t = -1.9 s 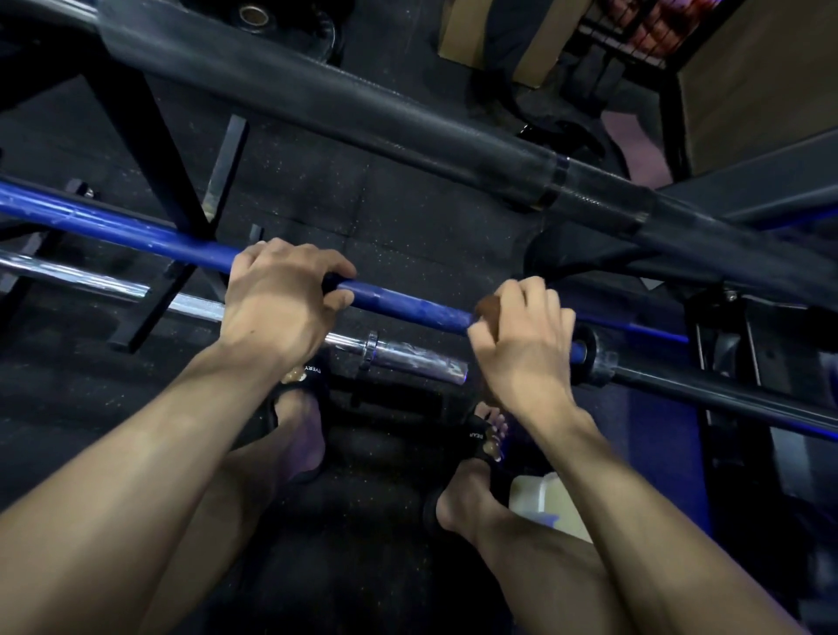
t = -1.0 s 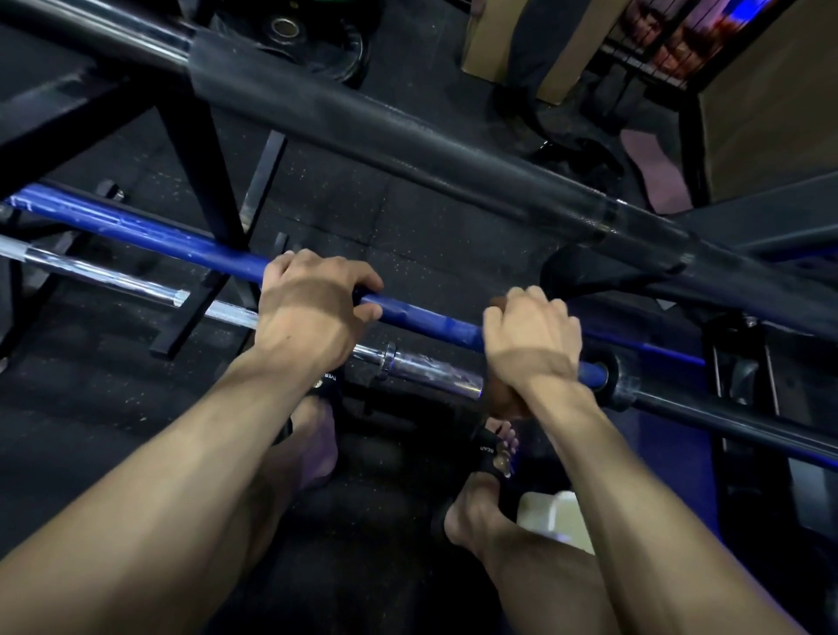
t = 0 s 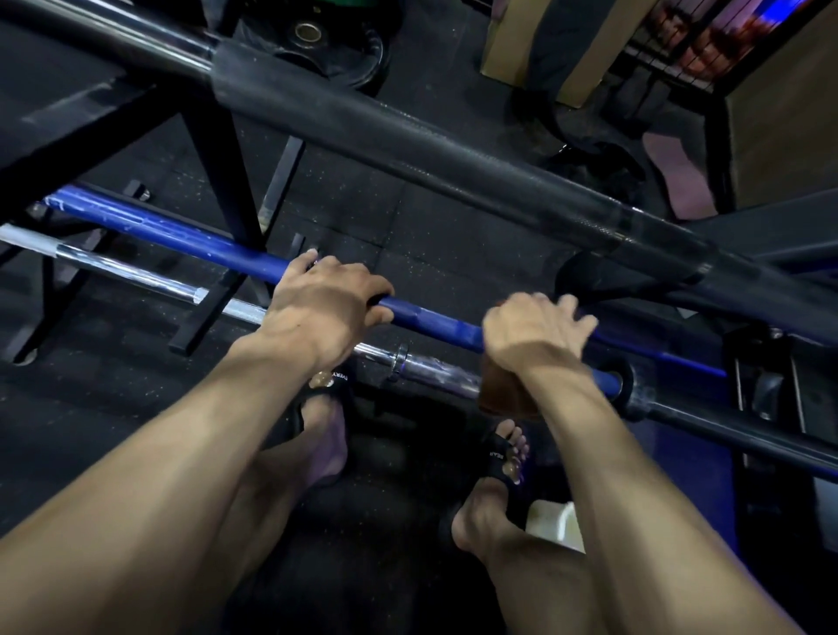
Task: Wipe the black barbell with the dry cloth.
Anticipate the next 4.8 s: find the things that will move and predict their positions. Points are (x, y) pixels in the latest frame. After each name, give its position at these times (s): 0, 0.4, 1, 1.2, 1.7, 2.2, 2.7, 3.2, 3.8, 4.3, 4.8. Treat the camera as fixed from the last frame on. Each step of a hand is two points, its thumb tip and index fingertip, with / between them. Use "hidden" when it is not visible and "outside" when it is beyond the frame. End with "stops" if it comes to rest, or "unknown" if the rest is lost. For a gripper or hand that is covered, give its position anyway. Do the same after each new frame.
brown cloth: (503, 384) (415, 346) (442, 357) (498, 369) (477, 321) (495, 303) (484, 293) (473, 291) (405, 294) (538, 346) (487, 361)
left hand: (393, 296)/(393, 285) (390, 296)/(386, 288) (392, 301)/(373, 257) (395, 301)/(378, 258) (394, 302)/(370, 263) (395, 303)/(375, 264) (394, 303)/(376, 256) (394, 304)/(375, 252) (382, 302)/(374, 248) (389, 302)/(382, 267) (377, 299)/(389, 268)
right hand: (504, 309)/(510, 316) (401, 279)/(412, 290) (427, 291)/(431, 301) (471, 313)/(475, 324) (514, 231)/(524, 244) (471, 327)/(488, 308) (459, 305)/(486, 314) (461, 303)/(478, 302) (392, 303)/(410, 288) (510, 385)/(529, 365) (477, 351)/(489, 313)

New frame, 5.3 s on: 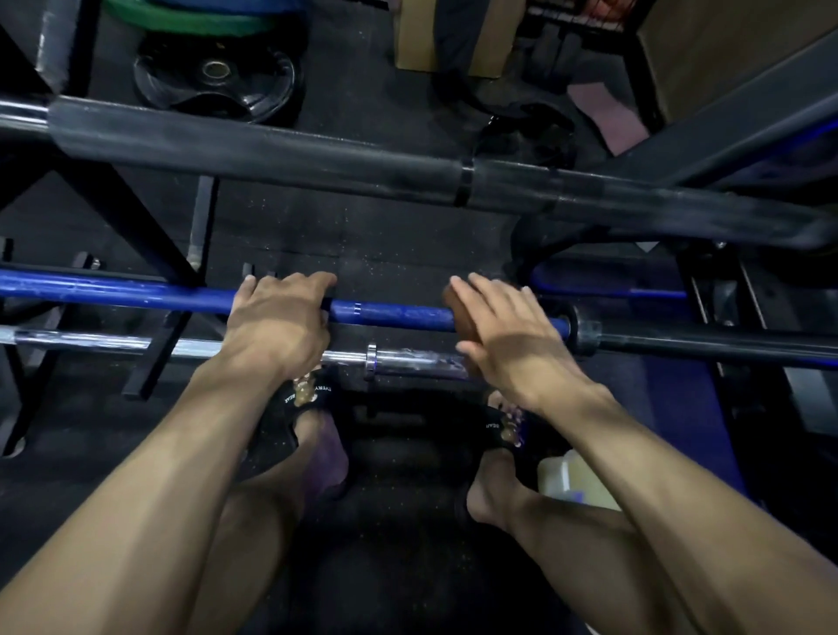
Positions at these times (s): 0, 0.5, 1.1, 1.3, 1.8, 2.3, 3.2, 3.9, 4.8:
brown cloth: (460, 317) (511, 320) (539, 376) (516, 355) (500, 347) (440, 350) (441, 336) (480, 321) (411, 332)
left hand: (318, 308)/(332, 281) (370, 303)/(383, 274) (456, 324)/(460, 303) (458, 321)/(459, 299) (459, 323)/(460, 299) (440, 328)/(460, 307) (415, 301)/(432, 285) (335, 306)/(370, 292) (219, 302)/(253, 272)
right hand: (459, 342)/(458, 271) (521, 318)/(511, 266) (562, 355)/(529, 353) (548, 338)/(519, 336) (538, 332)/(513, 333) (460, 317)/(441, 332) (466, 321)/(454, 334) (511, 323)/(478, 321) (405, 325)/(403, 274)

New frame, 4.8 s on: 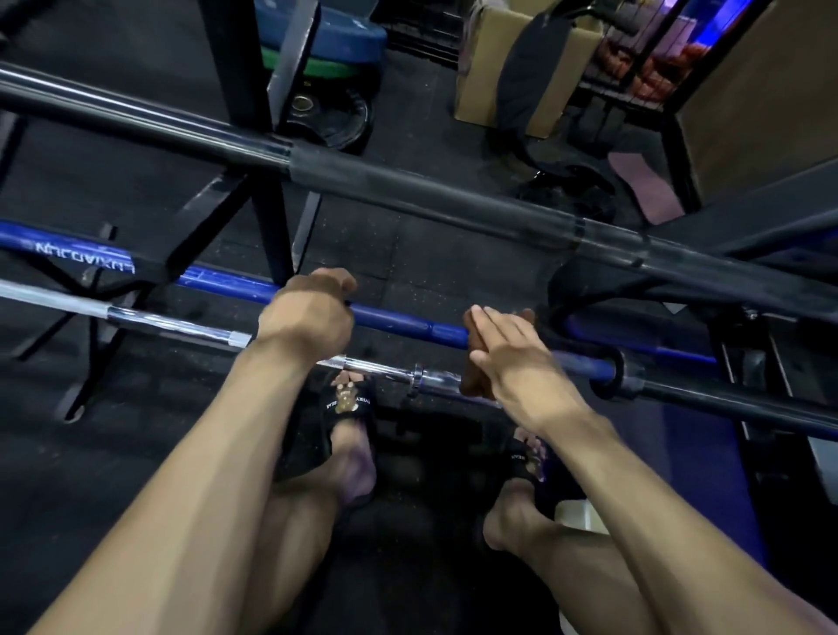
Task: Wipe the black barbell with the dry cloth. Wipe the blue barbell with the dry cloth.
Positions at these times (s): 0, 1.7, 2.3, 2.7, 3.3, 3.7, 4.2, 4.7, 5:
brown cloth: (479, 356) (311, 307) (302, 313) (329, 316) (166, 483) hidden hidden outside outside
left hand: (327, 307)/(353, 285) (226, 295)/(243, 291) (239, 339)/(273, 332) (231, 368)/(266, 345) (65, 516)/(39, 410) unknown
right hand: (476, 350)/(477, 305) (296, 305)/(308, 290) (283, 311)/(307, 299) (316, 317)/(329, 282) (156, 399)/(142, 446) unknown

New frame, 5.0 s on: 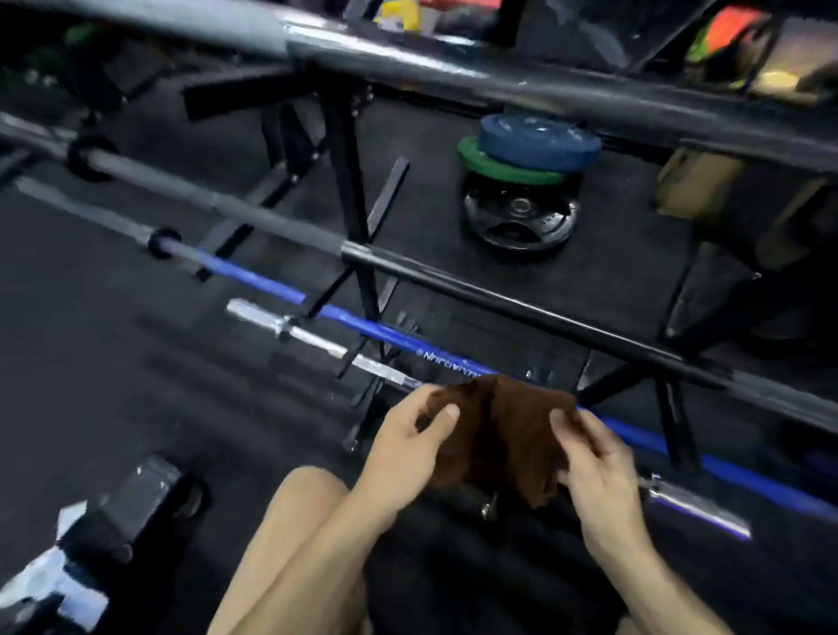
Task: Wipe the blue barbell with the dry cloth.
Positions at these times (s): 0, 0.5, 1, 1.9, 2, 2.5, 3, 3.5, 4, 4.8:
brown cloth: (503, 437) outside (443, 533) (547, 381) (535, 385) (532, 403) (467, 349) (497, 361) (496, 359) (426, 342)
left hand: (460, 407)/(464, 405) (446, 580)/(455, 582) (430, 531)/(442, 497) (394, 371)/(408, 338) (394, 370)/(408, 333) (386, 367)/(402, 333) (376, 364)/(391, 331) (369, 361)/(386, 329) (362, 358)/(378, 325) (327, 349)/(346, 341)
right hand: (543, 409)/(543, 403) (499, 603)/(487, 618) (426, 541)/(455, 482) (544, 402)/(566, 385) (540, 399)/(557, 384) (541, 409)/(553, 396) (470, 357)/(476, 348) (497, 374)/(497, 363) (503, 365)/(512, 359) (423, 356)/(432, 347)

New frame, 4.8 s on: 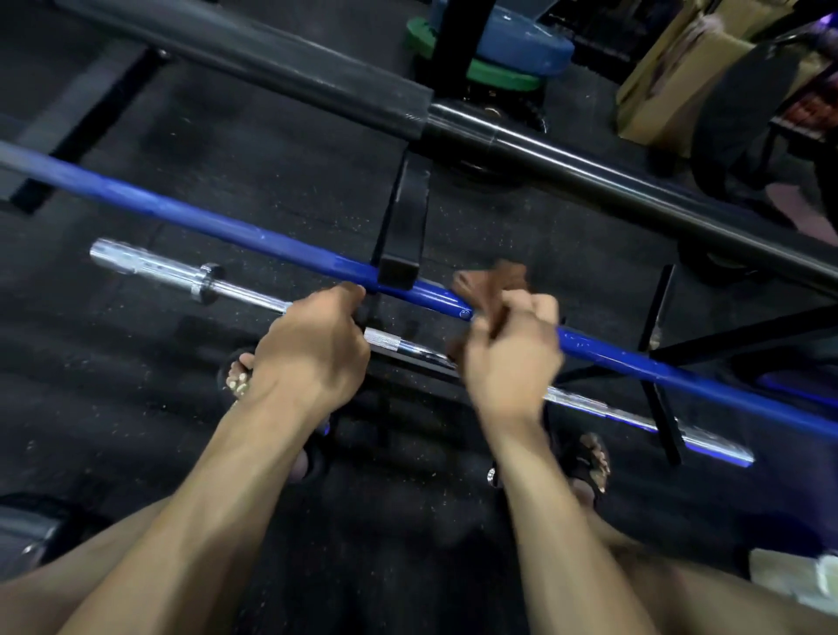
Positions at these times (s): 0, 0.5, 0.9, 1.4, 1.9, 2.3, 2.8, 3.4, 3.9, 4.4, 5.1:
brown cloth: (487, 299) (496, 320) (433, 315) (529, 327) (665, 372) (558, 332) (473, 311) (386, 337) (300, 257) (289, 259) (278, 268)
left hand: (337, 318)/(359, 302) (321, 320)/(351, 288) (346, 312)/(372, 288) (389, 321)/(415, 294) (413, 328)/(442, 303) (396, 331)/(425, 306) (296, 328)/(339, 313) (214, 318)/(261, 286) (199, 335)/(239, 309) (192, 300)/(228, 290) (185, 308)/(219, 291)
right hand: (485, 319)/(495, 305) (500, 340)/(507, 325) (445, 332)/(440, 287) (539, 344)/(543, 305) (679, 385)/(694, 357) (578, 327)/(583, 316) (475, 308)/(485, 286) (386, 347)/(387, 328) (304, 241)/(309, 241) (337, 278)/(286, 225) (246, 228)/(297, 226)

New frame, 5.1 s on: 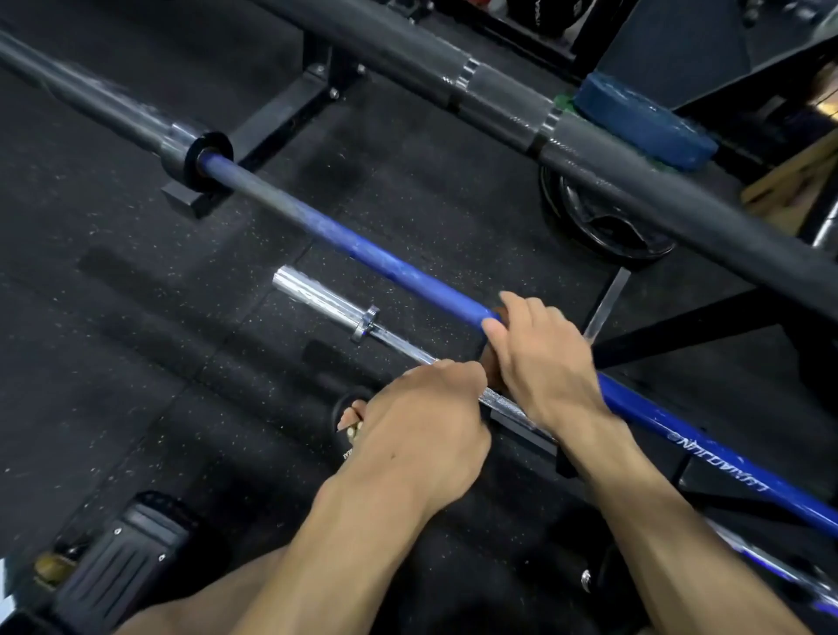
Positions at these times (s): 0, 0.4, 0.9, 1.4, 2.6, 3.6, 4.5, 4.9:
brown cloth: (494, 351) (517, 343) (499, 345) (505, 330) (474, 323) (454, 315) (497, 334) (502, 337)
left hand: (463, 401)/(477, 382) (412, 347)/(430, 333) (438, 292)/(452, 313) (428, 282)/(451, 308) (429, 285)/(455, 314) (431, 285)/(449, 309) (434, 280)/(451, 310) (434, 280)/(443, 314)
right hand: (489, 315)/(507, 308) (515, 354)/(535, 296) (502, 322)/(508, 307) (508, 331)/(520, 292) (493, 278)/(497, 297) (470, 290)/(486, 298) (492, 343)/(491, 294) (487, 363)/(499, 290)

